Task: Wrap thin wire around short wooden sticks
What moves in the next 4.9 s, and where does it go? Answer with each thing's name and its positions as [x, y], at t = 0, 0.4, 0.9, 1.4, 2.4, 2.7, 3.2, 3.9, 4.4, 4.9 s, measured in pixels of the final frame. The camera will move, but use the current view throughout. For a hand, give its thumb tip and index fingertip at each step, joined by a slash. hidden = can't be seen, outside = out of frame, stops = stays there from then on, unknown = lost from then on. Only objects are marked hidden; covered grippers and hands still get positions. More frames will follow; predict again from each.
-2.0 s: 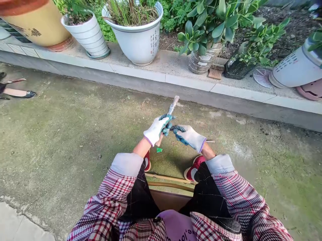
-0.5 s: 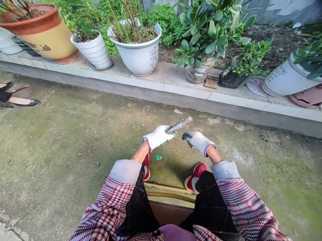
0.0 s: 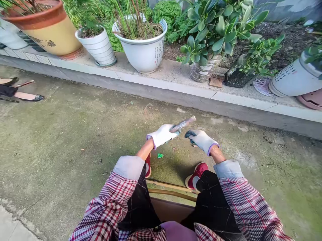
wire-wrapped wooden stick: [177, 128] [176, 134] [176, 140] [171, 128] [179, 145] [176, 131] [180, 140] [176, 130] [181, 140] [174, 138]
wooden stick with wire coil near one end: [197, 144] [198, 143] [196, 149] [195, 147] [194, 144] [194, 144] [195, 145] [190, 143] [187, 141] hidden

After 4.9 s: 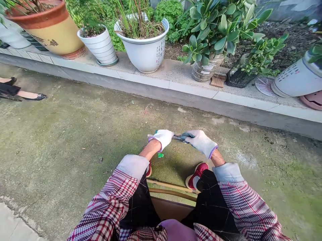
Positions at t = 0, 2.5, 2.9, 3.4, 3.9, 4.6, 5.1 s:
wire-wrapped wooden stick: [176, 137] hidden [173, 130] [178, 135] [164, 121] [153, 120] [150, 120]
wooden stick with wire coil near one end: hidden hidden hidden [194, 136] [195, 142] [183, 134] [189, 135]
right hand: [184, 139]/[182, 141] [188, 136]/[186, 135] [180, 141]/[178, 142] [184, 137]/[182, 139] [187, 126]/[188, 130] [175, 126]/[179, 129] [187, 122]/[180, 125]

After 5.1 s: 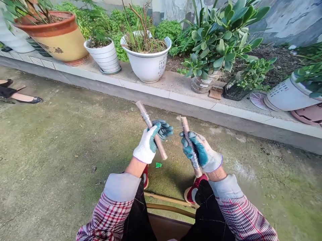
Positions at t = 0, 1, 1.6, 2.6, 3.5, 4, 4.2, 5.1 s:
wire-wrapped wooden stick: [151, 130] [157, 134] [164, 145] [160, 135] [160, 140] [171, 150] [168, 147] [160, 138]
wooden stick with wire coil near one end: [191, 147] [189, 150] [190, 144] [187, 149] [185, 147] [182, 144] [180, 143] [184, 145]
left hand: [161, 125]/[162, 125] [169, 134]/[171, 139] [184, 159]/[183, 158] [174, 139]/[173, 138] [177, 142]/[172, 141] [172, 143]/[172, 134] [172, 142]/[173, 137] [175, 137]/[169, 135]
right hand: [189, 134]/[182, 136] [189, 142]/[183, 145] [183, 143]/[184, 143] [181, 142]/[181, 147] [179, 147]/[178, 143] [182, 148]/[179, 144] [181, 148]/[179, 145] [180, 148]/[180, 141]

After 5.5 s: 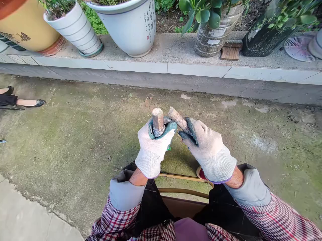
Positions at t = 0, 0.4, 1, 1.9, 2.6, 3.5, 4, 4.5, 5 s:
wire-wrapped wooden stick: [158, 127] [158, 131] [152, 132] [155, 130] [157, 135] [156, 128] [157, 128] [155, 132] [155, 134]
left hand: [175, 126]/[168, 125] [171, 123]/[166, 126] [168, 126]/[164, 124] [172, 126]/[168, 124] [170, 135]/[166, 130] [174, 127]/[167, 128] [173, 129]/[166, 130] [169, 123]/[166, 127] [170, 128]/[166, 128]
right hand: [184, 135]/[183, 128] [185, 133]/[183, 127] [183, 136]/[181, 123] [183, 135]/[182, 124] [178, 140]/[181, 135] [184, 136]/[185, 131] [184, 135]/[185, 130] [184, 134]/[186, 129] [181, 136]/[183, 130]

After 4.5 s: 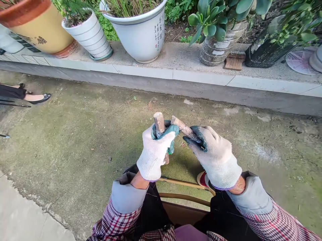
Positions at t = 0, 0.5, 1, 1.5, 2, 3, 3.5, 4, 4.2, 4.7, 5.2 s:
wire-wrapped wooden stick: [162, 135] [162, 137] [161, 137] [157, 134] [161, 143] [158, 135] [168, 149] [166, 143] [155, 143] [152, 157] [141, 185]
wooden stick with wire coil near one end: [192, 136] [191, 136] [193, 148] [193, 142] [190, 142] [188, 141] [192, 148] [198, 149] [202, 149] [203, 146] [198, 139]
left hand: [176, 127]/[172, 130] [176, 132]/[172, 132] [175, 135]/[171, 133] [172, 131]/[168, 127] [174, 139]/[169, 139] [175, 132]/[169, 132] [182, 150]/[178, 143] [185, 151]/[184, 143] [160, 134]/[163, 127] [170, 168]/[166, 163] [161, 191]/[160, 193]
right hand: [189, 138]/[191, 133] [186, 140]/[187, 135] [182, 140]/[187, 141] [182, 138]/[189, 139] [181, 143]/[186, 141] [179, 143]/[184, 140] [180, 146]/[185, 144] [187, 139]/[191, 140] [193, 135]/[191, 134] [193, 128]/[194, 133] [189, 134]/[189, 127]

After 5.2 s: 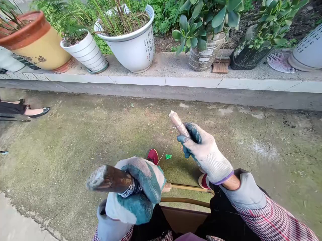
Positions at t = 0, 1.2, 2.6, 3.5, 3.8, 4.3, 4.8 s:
wire-wrapped wooden stick: [128, 183] [153, 141] [153, 147] [153, 145] [154, 150] [159, 156] [157, 159]
wooden stick with wire coil near one end: [188, 140] [182, 144] [186, 150] [186, 148] [187, 152] [189, 149] [188, 153]
left hand: [145, 187]/[146, 190] [167, 138]/[162, 139] [170, 150]/[166, 146] [168, 148]/[166, 145] [174, 149]/[169, 147] [179, 151]/[176, 148] [173, 146]/[171, 146]
right hand: [179, 136]/[180, 130] [176, 147]/[173, 139] [173, 152]/[178, 152] [173, 154]/[178, 147] [174, 155]/[178, 148] [178, 158]/[182, 149] [179, 153]/[178, 149]

